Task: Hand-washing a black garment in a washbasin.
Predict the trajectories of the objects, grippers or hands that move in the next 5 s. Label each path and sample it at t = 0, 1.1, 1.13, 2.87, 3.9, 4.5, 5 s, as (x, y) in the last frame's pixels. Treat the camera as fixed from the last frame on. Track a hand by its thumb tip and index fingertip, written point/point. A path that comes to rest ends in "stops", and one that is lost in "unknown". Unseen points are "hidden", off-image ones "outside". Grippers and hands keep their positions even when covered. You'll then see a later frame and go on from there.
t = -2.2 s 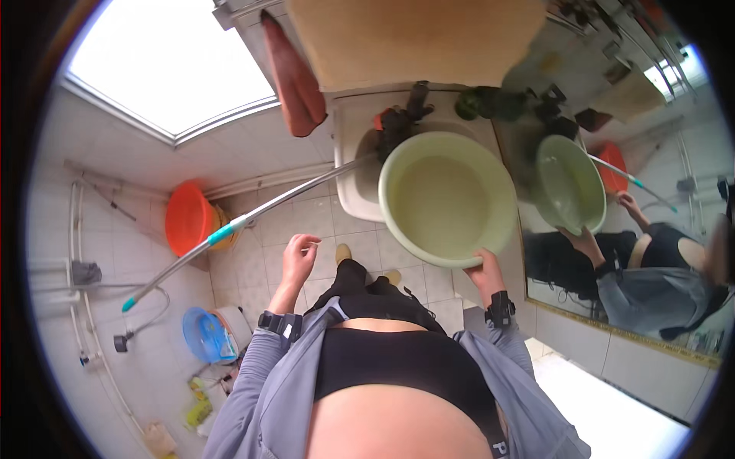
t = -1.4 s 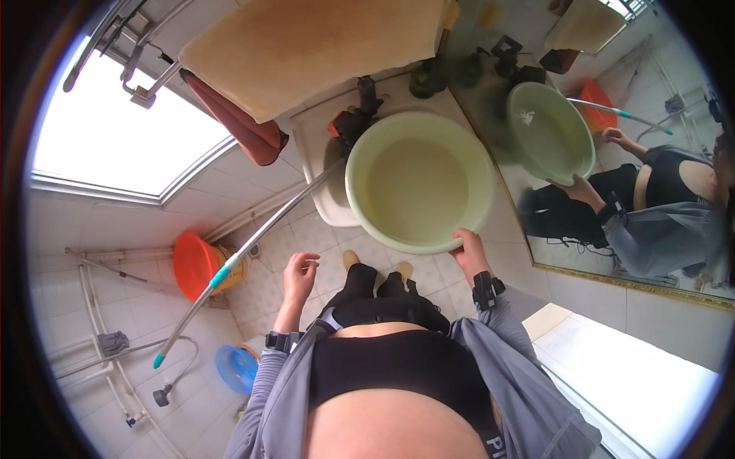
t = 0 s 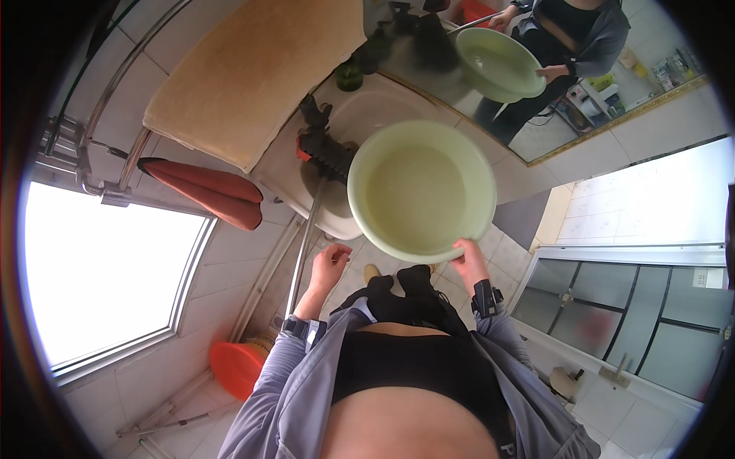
light green plastic basin: (421, 190) (504, 269) (509, 273) (438, 210) (417, 195) (389, 149) (377, 133)
left hand: (345, 256)/(349, 251) (392, 248)/(396, 247) (396, 249)/(400, 248) (360, 273)/(362, 268) (357, 272)/(360, 268) (348, 268)/(351, 264) (346, 268)/(349, 264)
right hand: (458, 242)/(457, 237) (488, 318)/(487, 311) (490, 321)/(489, 315) (473, 269)/(470, 263) (461, 244)/(460, 243) (439, 187)/(437, 183) (431, 155)/(429, 153)

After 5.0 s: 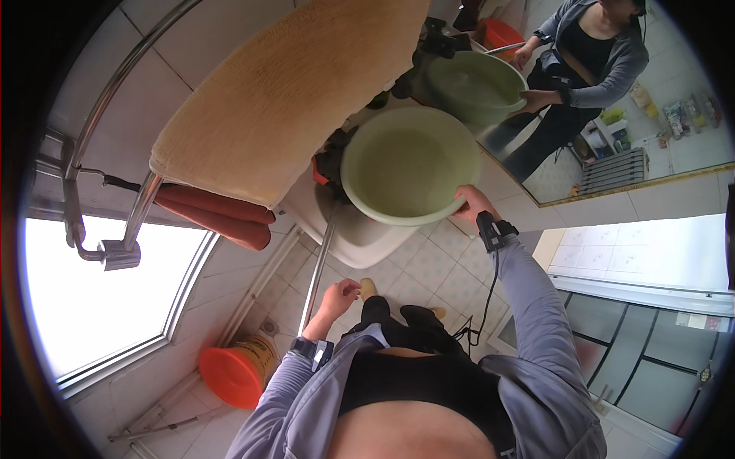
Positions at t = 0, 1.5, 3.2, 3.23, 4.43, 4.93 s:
light green plastic basin: (410, 165) (485, 183) hidden hidden hidden hidden
left hand: (356, 291)/(358, 288) (519, 295)/(516, 292) (591, 176)/(579, 175) (591, 174)/(582, 174) (590, 169)/(587, 175) (591, 134)/(587, 135)
right hand: (457, 191)/(453, 187) (545, 316)/(537, 316) (599, 150)/(597, 154) (598, 147)/(595, 151) (594, 144)/(588, 143) (620, 210)/(619, 211)

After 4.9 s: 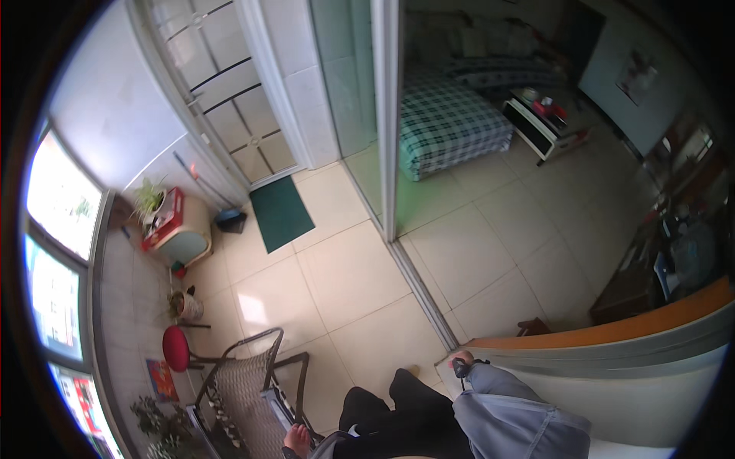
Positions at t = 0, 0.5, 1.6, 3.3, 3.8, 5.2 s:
left hand: (296, 423)/(299, 419) (360, 271)/(365, 273) (523, 165)/(520, 168) (649, 159)/(647, 160) (656, 155)/(655, 156) (695, 199)/(694, 201)
right hand: (454, 361)/(454, 363) (496, 327)/(490, 325) (585, 250)/(584, 251) (656, 207)/(654, 208) (662, 193)/(660, 195) (682, 215)/(681, 214)

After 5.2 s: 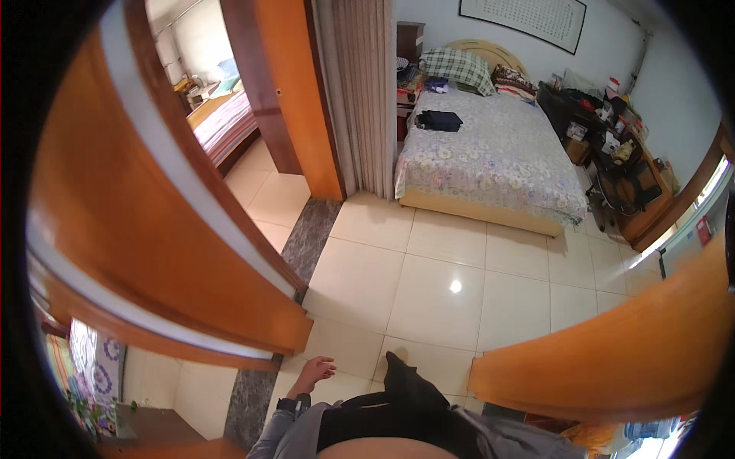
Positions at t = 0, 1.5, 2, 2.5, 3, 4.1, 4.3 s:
left hand: (330, 365)/(333, 361) (257, 193)/(260, 196) (225, 175)/(228, 177) (204, 170)/(206, 172) (182, 178)/(184, 179) (141, 186)/(142, 188) (136, 184)/(138, 185)
right hand: (447, 401)/(446, 407) (331, 166)/(329, 168) (286, 161)/(285, 164) (263, 154)/(264, 157) (226, 151)/(226, 154) (172, 164)/(173, 166) (174, 166)/(174, 168)

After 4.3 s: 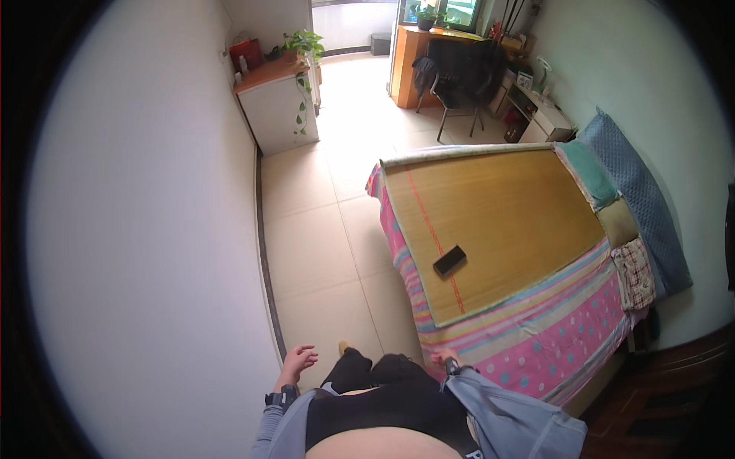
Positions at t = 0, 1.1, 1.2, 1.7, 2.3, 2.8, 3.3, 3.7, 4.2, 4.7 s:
large black garment: (425, 71) (425, 71) (425, 71) (425, 71) (420, 70) (436, 59) (437, 54) (427, 62) (429, 59) (431, 55)
black ribbed garment: hidden hidden hidden hidden hidden (416, 73) (416, 61) (405, 27) (419, 15) (412, 37)
left hand: (308, 354)/(310, 349) (320, 126)/(323, 129) (326, 112)/(328, 115) (352, 86)/(353, 89) (393, 69)/(395, 71) (413, 72)/(413, 70) (412, 57)/(410, 62) (400, 22)/(402, 27) (416, 4)/(423, 4) (411, 34)/(409, 39)
right hand: (433, 353)/(429, 349) (395, 173)/(395, 173) (388, 180)/(388, 182) (411, 110)/(410, 113) (423, 78)/(422, 82) (451, 65)/(449, 67) (449, 61)/(447, 62) (431, 72)/(429, 73) (429, 90)/(427, 91) (437, 61)/(433, 62)

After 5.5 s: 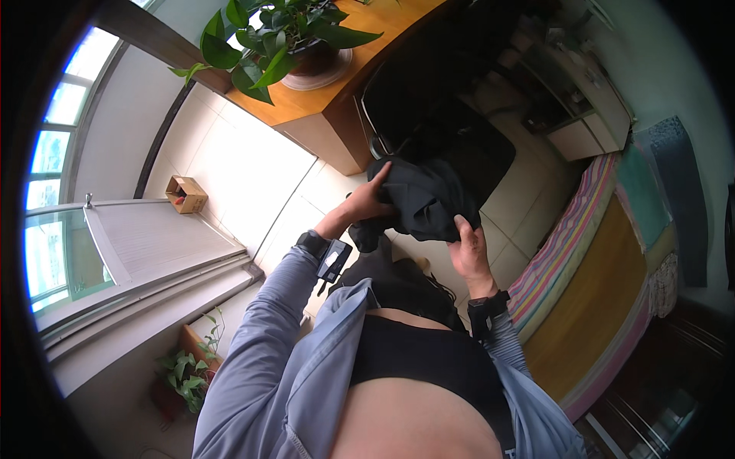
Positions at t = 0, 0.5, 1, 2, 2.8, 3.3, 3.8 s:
large black garment: (427, 197) (440, 162) (402, 187) (416, 212) (520, 284) (544, 297) (579, 425)
black ribbed garment: (367, 229) (386, 219) stops
left hand: (388, 212)/(393, 167) (381, 164)/(378, 153) (344, 193)/(340, 181) (416, 301)/(448, 283) (455, 152)/(471, 153) (547, 208)/(560, 194) outside
right hand: (455, 223)/(454, 202) (493, 183)/(481, 171) (417, 233)/(410, 234) (401, 193)/(375, 198) (601, 231)/(562, 215) (577, 286)/(559, 249) (593, 312)/(582, 280)

